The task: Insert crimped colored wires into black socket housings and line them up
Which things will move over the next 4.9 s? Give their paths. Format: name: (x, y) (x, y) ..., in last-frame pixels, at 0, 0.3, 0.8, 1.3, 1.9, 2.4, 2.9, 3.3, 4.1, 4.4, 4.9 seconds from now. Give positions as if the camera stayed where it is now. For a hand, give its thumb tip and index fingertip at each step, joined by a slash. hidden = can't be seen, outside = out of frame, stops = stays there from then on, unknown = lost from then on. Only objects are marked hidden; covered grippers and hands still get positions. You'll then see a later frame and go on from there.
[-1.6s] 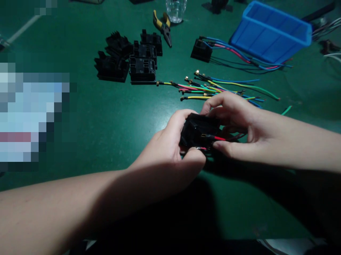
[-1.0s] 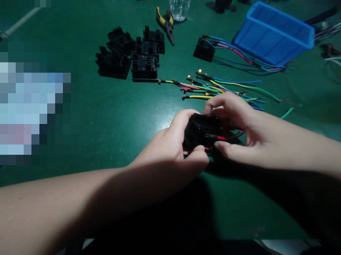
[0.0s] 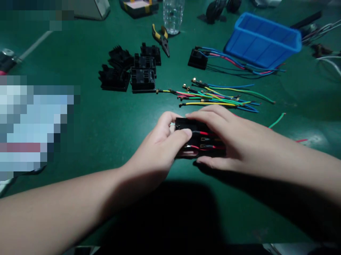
black socket housing with red, yellow and green wires: (193, 137) (186, 132) (186, 132) (187, 126) (186, 124) (183, 123) (182, 125) (180, 123) (181, 127) (181, 126) (181, 122)
left hand: (192, 131)/(189, 126) (187, 123)/(183, 117) (187, 126)/(189, 116) (188, 123)/(188, 109) (190, 125)/(185, 108) (186, 111)/(181, 111) (183, 113)/(179, 112) (189, 124)/(179, 111) (197, 130)/(178, 118) (201, 135)/(179, 116) (193, 120)/(178, 108)
right hand: (201, 156)/(187, 122) (200, 145)/(188, 123) (197, 146)/(188, 126) (204, 137)/(194, 123) (203, 133)/(193, 121) (206, 134)/(191, 127) (204, 136)/(194, 129) (203, 135)/(189, 129) (195, 145)/(189, 125) (195, 142)/(189, 121) (194, 136)/(203, 133)

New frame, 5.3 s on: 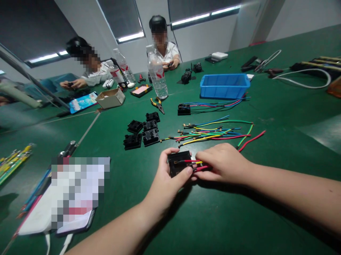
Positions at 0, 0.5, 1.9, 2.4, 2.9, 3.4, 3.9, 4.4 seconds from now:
left hand: (194, 165)/(178, 152) (194, 167)/(181, 155) (191, 169)/(182, 157) (196, 174)/(183, 157) (183, 164)/(182, 156) (182, 163)/(181, 156) (181, 160)/(180, 155) (189, 168)/(182, 152)
right hand: (195, 173)/(202, 167) (196, 177)/(204, 171) (197, 178)/(204, 173) (196, 179)/(207, 174) unknown

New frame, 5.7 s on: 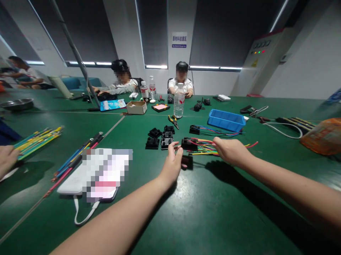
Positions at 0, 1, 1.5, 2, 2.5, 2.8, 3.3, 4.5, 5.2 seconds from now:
black socket housing with red, yellow and green wires: (189, 145) (192, 131) stops
empty black socket housing: (167, 143) (167, 143) (167, 143) (169, 146) (174, 156) (174, 154) (181, 161) (200, 175) (200, 175)
left hand: (182, 147)/(179, 144) (192, 172)/(195, 173) (176, 153)/(178, 150) (173, 151)/(170, 140) (177, 148)/(173, 142) (174, 157)/(175, 144) (184, 163)/(185, 149) (198, 182)/(200, 166) (197, 179)/(199, 170)
right hand: (213, 145)/(215, 147) (201, 168)/(195, 152) (202, 174)/(193, 161) (206, 165)/(200, 166) (206, 166)/(202, 167) (207, 165)/(202, 167) (207, 165)/(202, 166) (209, 156)/(209, 156) (210, 157)/(210, 157)

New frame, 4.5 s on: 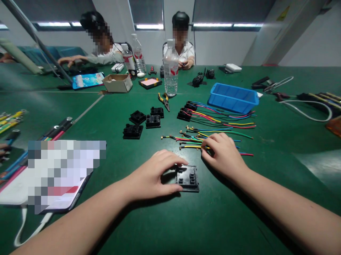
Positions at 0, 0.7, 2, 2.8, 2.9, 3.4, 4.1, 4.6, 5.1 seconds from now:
yellow crimped wire: (198, 147) (198, 147) (198, 147) (199, 147) (199, 147) (199, 149) (198, 149) (195, 152) (192, 157)
left hand: (182, 189)/(188, 166) (182, 185)/(187, 171) (182, 185)/(186, 172) (182, 185)/(186, 172) (182, 185)/(186, 172) (182, 184)/(187, 172) (182, 185)/(187, 172) (172, 156)/(171, 152) (171, 159)/(173, 160)
right hand: (203, 149)/(203, 148) (205, 150)/(205, 150) (204, 149)/(205, 150) (204, 149)/(205, 150) (204, 149)/(205, 151) (204, 150)/(205, 151) (202, 149)/(202, 150) (202, 154)/(200, 153) (201, 155)/(197, 155)

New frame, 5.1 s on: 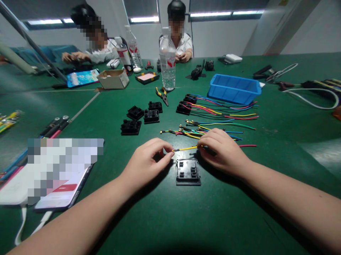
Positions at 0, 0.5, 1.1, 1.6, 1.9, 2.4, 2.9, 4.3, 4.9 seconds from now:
yellow crimped wire: (191, 148) (187, 147) (185, 149) (188, 149) (188, 149) (188, 149) (191, 149) (184, 139) (184, 139)
thin red wire: hidden hidden hidden hidden hidden hidden (227, 128) (204, 145) (193, 164)
left hand: (171, 154)/(173, 154) (168, 150)/(168, 152) (163, 149)/(162, 149) (167, 151)/(168, 152) (168, 151)/(168, 152) (168, 150)/(167, 151) (171, 154)/(172, 153) (176, 157)/(174, 155) (187, 170)/(186, 168)
right hand: (201, 149)/(197, 149) (210, 139)/(207, 139) (222, 132)/(220, 135) (211, 137)/(209, 138) (210, 137)/(208, 139) (211, 135)/(210, 135) (224, 132)/(226, 129) (207, 147)/(206, 148) (197, 162)/(200, 164)

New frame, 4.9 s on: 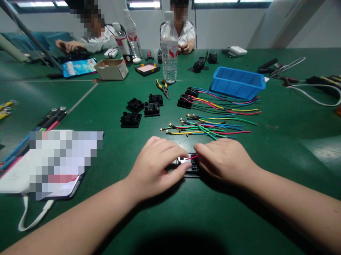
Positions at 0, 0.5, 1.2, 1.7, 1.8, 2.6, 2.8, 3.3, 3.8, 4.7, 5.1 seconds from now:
thin red wire: (194, 157) (189, 154) (185, 136) (186, 136) (188, 136) (198, 143) (210, 135) (204, 137) (202, 139) (190, 148) (188, 155)
left hand: (188, 162)/(187, 160) (181, 156)/(180, 158) (168, 138)/(167, 143) (168, 138)/(168, 141) (170, 141)/(169, 143) (177, 150)/(177, 150) (177, 150)/(177, 150) (183, 159)/(181, 154) (186, 170)/(186, 158) (183, 158)/(182, 153) (182, 158)/(184, 157)
right hand: (198, 156)/(200, 158) (199, 154)/(195, 149) (203, 141)/(202, 135) (206, 138)/(202, 136) (208, 136)/(204, 134) (208, 143)/(211, 132) (213, 140)/(215, 132) (207, 141)/(203, 135) (205, 141)/(200, 139) (200, 152)/(191, 148) (197, 161)/(189, 156)

